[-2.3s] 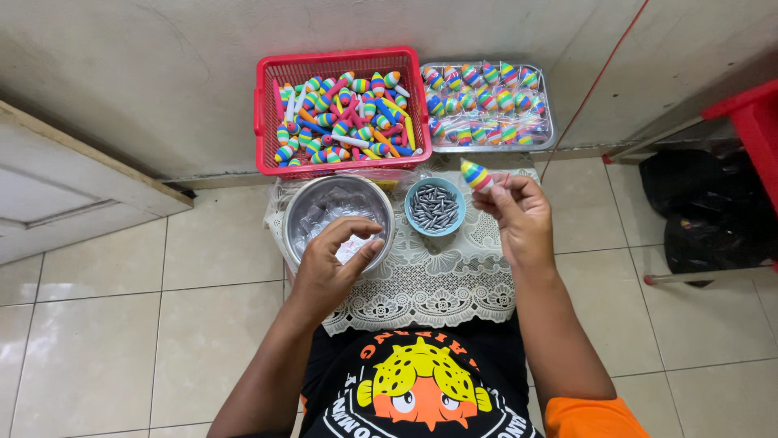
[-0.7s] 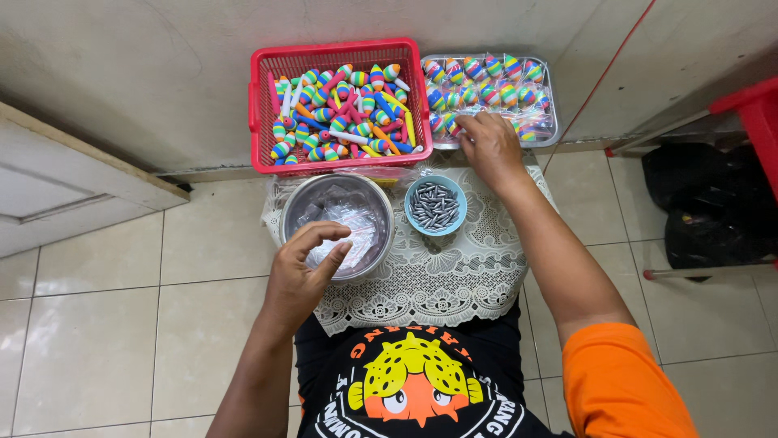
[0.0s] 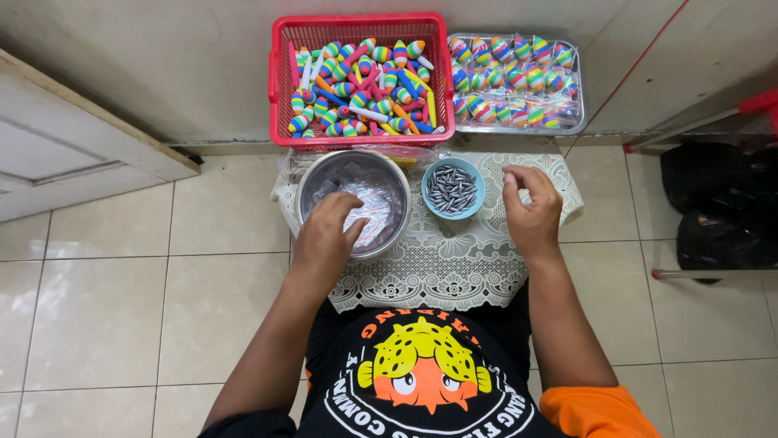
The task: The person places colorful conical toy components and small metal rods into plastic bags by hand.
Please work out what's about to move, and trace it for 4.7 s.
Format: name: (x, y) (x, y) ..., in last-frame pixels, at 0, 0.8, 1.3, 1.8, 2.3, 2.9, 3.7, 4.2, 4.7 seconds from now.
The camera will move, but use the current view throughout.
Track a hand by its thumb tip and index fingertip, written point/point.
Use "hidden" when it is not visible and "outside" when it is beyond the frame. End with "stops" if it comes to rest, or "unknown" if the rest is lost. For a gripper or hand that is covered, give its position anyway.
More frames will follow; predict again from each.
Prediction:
small clear plastic bag: hidden hidden (357, 199) (369, 189) (392, 204) (410, 208) (401, 198) (410, 223) (412, 220)
left hand: (364, 221)/(362, 206) (363, 227)/(358, 197) (353, 210)/(353, 195) (357, 194)/(350, 171) (373, 208)/(367, 186) (375, 213)/(378, 214) (380, 212)/(364, 183) (428, 244)/(426, 195) (430, 235)/(425, 201)
right hand: (514, 175)/(503, 168) (496, 221)/(486, 217) (497, 220)/(487, 216) (490, 218)/(477, 212) (423, 204)/(421, 201) (442, 193)/(439, 192) (432, 199)/(427, 205) (427, 208)/(437, 241) (466, 205)/(440, 218)

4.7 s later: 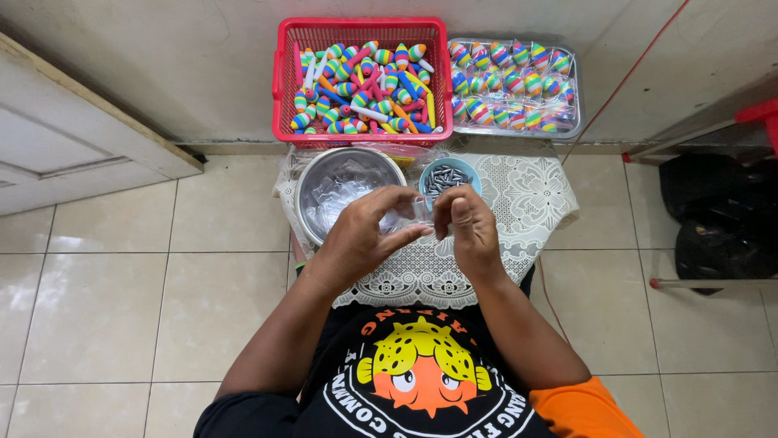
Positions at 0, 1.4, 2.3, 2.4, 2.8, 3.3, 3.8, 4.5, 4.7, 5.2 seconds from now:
small clear plastic bag: (410, 213) (415, 217) (391, 212) (396, 221) (409, 226) (399, 223) (389, 208) (370, 199) stops
left hand: (427, 228)/(422, 194) (397, 207)/(400, 208) (407, 229)/(379, 166) (421, 246)/(418, 186) (425, 244)/(428, 201) (418, 235)/(417, 203) (408, 217)/(402, 189) (393, 209)/(383, 178) stops
right hand: (463, 200)/(438, 212) (440, 225)/(436, 216) (427, 244)/(420, 212) (423, 243)/(411, 216) (416, 242)/(408, 218) (415, 232)/(402, 222) (418, 208)/(406, 206) (445, 76)/(439, 74) (426, 58)/(428, 46) (418, 59)/(414, 52)

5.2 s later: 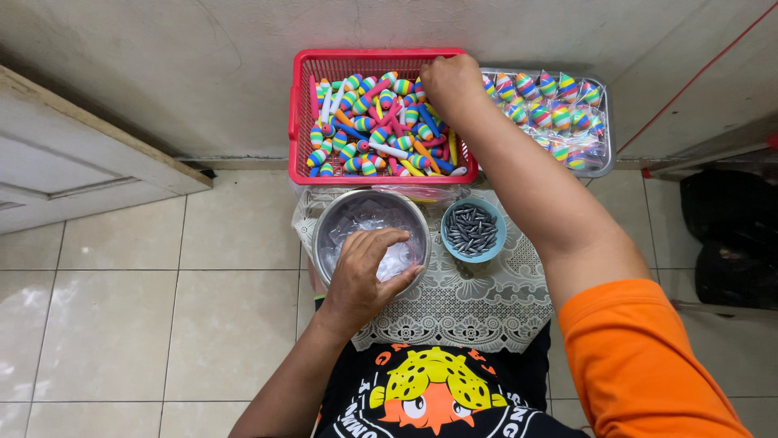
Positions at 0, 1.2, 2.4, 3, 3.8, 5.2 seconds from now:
small clear plastic bag: (395, 257) (398, 255) (447, 276) (436, 267) (438, 274) (446, 293)
rainbow-striped conical toy: hidden (455, 170) (442, 276) (425, 267) (426, 272) (439, 295)
left hand: (418, 269)/(408, 238) (422, 262)/(402, 227) (469, 289)/(470, 255) (454, 285)/(432, 232) (443, 283)/(436, 239) (458, 299)/(448, 255)
right hand: (438, 89)/(434, 81) (466, 186)/(465, 161) (461, 277)/(461, 272) (471, 284)/(461, 283) (480, 292)/(469, 293) (480, 286)/(469, 291)

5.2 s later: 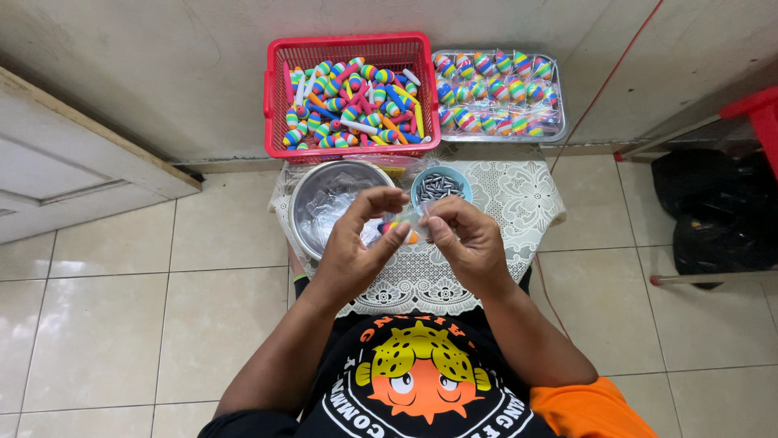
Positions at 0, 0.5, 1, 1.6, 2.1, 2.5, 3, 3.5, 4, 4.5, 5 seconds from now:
small clear plastic bag: (402, 225) (410, 219) (410, 225) (411, 226) (412, 228) (411, 231) (407, 234) (406, 238) (406, 237) (406, 236) (417, 245)
rainbow-striped conical toy: (397, 230) (408, 226) (409, 232) (409, 232) (410, 236) (409, 239) (405, 239) (405, 246) (405, 242) (404, 240) (413, 243)
left hand: (410, 224)/(403, 191) (412, 217)/(412, 217) (408, 217)/(412, 216) (412, 220)/(411, 219) (413, 222)/(411, 225) (411, 222)/(409, 226) (403, 226)/(400, 228) (407, 231)/(403, 233) (401, 230)/(399, 232) (396, 229)/(394, 230) (424, 246)/(423, 243)
right hand: (433, 217)/(424, 225) (429, 214)/(423, 213) (421, 219)/(415, 215) (416, 223)/(415, 220) (415, 226)/(413, 225) (413, 227)/(414, 229) (413, 231)/(413, 233) (407, 239)/(407, 233) (416, 239)/(423, 241) (421, 240)/(427, 244) (413, 247)/(407, 236)

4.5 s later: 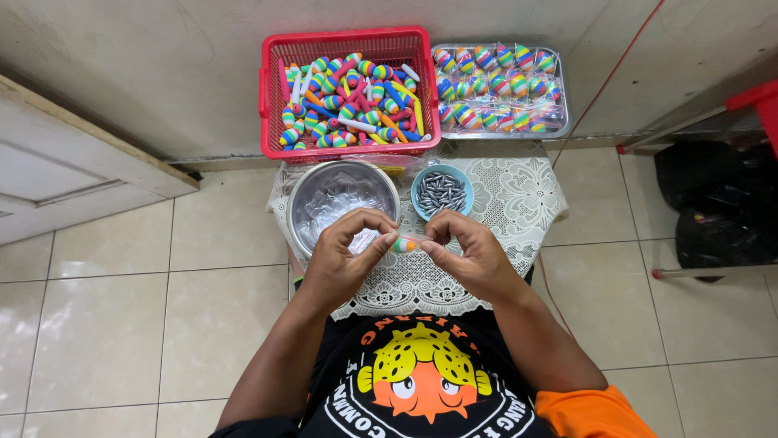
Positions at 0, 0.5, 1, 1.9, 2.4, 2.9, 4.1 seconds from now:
small clear plastic bag: (406, 241) (418, 249) (445, 202) (484, 109) (478, 113) (482, 112) hidden
rainbow-striped conical toy: (404, 245) (413, 248) (437, 203) (483, 107) (477, 113) (481, 112) hidden
left hand: (395, 234)/(394, 235) (424, 251)/(423, 248) (400, 234)/(396, 215) (374, 238)/(372, 222) (375, 236)/(373, 221) (376, 237)/(374, 223) (368, 238)/(368, 223)
right hand: (421, 244)/(427, 248) (413, 251)/(407, 240) (455, 203)/(454, 198) (489, 118)/(486, 114) (470, 138)/(479, 128) (491, 117)/(487, 105) (439, 123)/(439, 110)

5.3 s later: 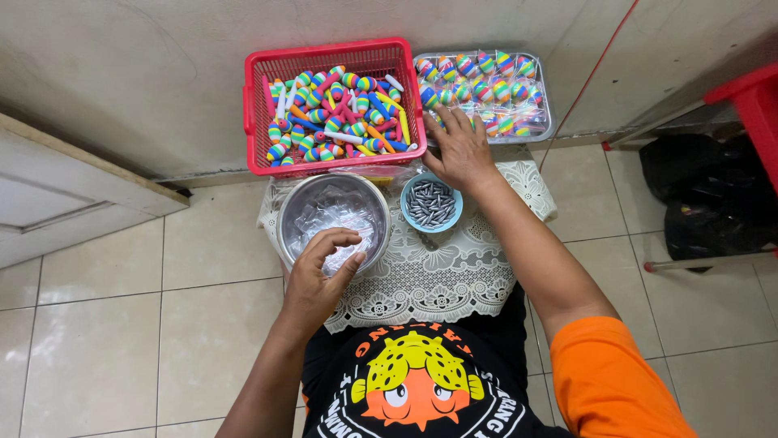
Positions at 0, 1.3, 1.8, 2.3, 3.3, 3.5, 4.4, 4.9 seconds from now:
small clear plastic bag: hidden hidden hidden hidden hidden hidden (346, 216) (362, 224)
left hand: (362, 254)/(361, 239) (346, 248)/(344, 233) (310, 234)/(297, 207) (312, 221)/(312, 213) (338, 231)/(334, 205) (329, 221)/(329, 210) (333, 217)/(331, 218) (359, 228)/(348, 233)
right hand: (420, 152)/(424, 116) (478, 139)/(477, 116) (434, 191)/(469, 135) (383, 281)/(371, 258) (419, 281)/(411, 271) (418, 281)/(411, 270) (425, 268)/(414, 259) (379, 224)/(380, 219)

